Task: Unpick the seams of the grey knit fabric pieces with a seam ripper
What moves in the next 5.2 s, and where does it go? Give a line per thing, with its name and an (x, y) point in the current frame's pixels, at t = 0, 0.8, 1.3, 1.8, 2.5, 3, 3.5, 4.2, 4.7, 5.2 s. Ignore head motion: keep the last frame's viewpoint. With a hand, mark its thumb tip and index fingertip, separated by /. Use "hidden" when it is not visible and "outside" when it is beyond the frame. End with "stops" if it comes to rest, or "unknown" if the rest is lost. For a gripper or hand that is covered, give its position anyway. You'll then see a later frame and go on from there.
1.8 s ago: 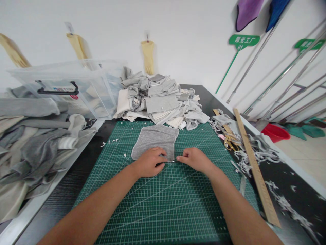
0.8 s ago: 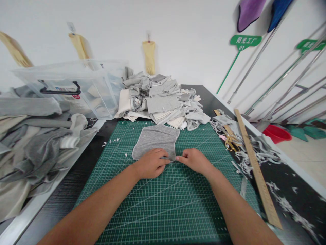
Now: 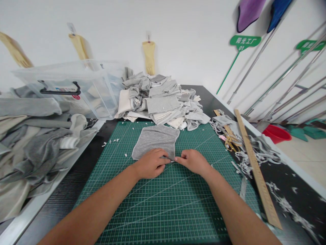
small seam ripper: (175, 161) (177, 160) (176, 160) (176, 161) (175, 161) (175, 161) (175, 161) (177, 160) (181, 149) (178, 170)
left hand: (165, 165)/(172, 163) (165, 165)/(173, 163) (165, 165)/(174, 163) (165, 165)/(173, 163) (164, 165)/(173, 163) (164, 165)/(173, 163) (164, 165)/(173, 163) (165, 166)/(172, 163) (160, 156)/(166, 154) (161, 154)/(162, 156)
right hand: (176, 158)/(183, 162) (178, 158)/(185, 162) (177, 157)/(185, 162) (177, 158)/(185, 162) (176, 158)/(184, 162) (176, 158)/(184, 162) (176, 158)/(183, 162) (178, 157)/(185, 162) (180, 148)/(182, 153) (176, 172)/(173, 174)

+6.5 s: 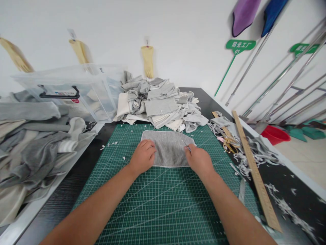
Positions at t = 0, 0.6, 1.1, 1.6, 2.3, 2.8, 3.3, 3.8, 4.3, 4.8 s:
small seam ripper: (188, 148) (175, 158) (174, 160) (176, 158) (174, 161) stops
left hand: (153, 152)/(157, 153) (163, 166)/(167, 164) (163, 163)/(167, 161) (161, 159)/(164, 154) (163, 165)/(166, 166) stops
right hand: (186, 148)/(189, 151) (176, 154)/(182, 165) (174, 156)/(182, 166) (176, 154)/(184, 165) (175, 156)/(182, 165) (175, 156)/(182, 165) stops

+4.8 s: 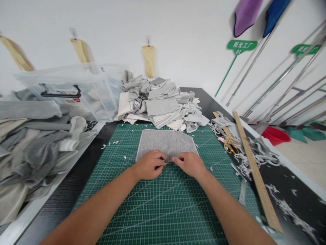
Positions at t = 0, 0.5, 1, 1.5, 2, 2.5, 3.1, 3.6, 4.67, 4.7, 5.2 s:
small seam ripper: (173, 161) (174, 161) (173, 161) (172, 162) (172, 162) (175, 161) (181, 159) (179, 160) (177, 160) stops
right hand: (174, 157)/(181, 164) (174, 156)/(181, 164) (174, 158)/(181, 164) (173, 158)/(180, 163) (172, 159)/(179, 163) (176, 157)/(183, 164) (181, 154)/(192, 162) (179, 156)/(188, 163) (178, 156)/(187, 163) stops

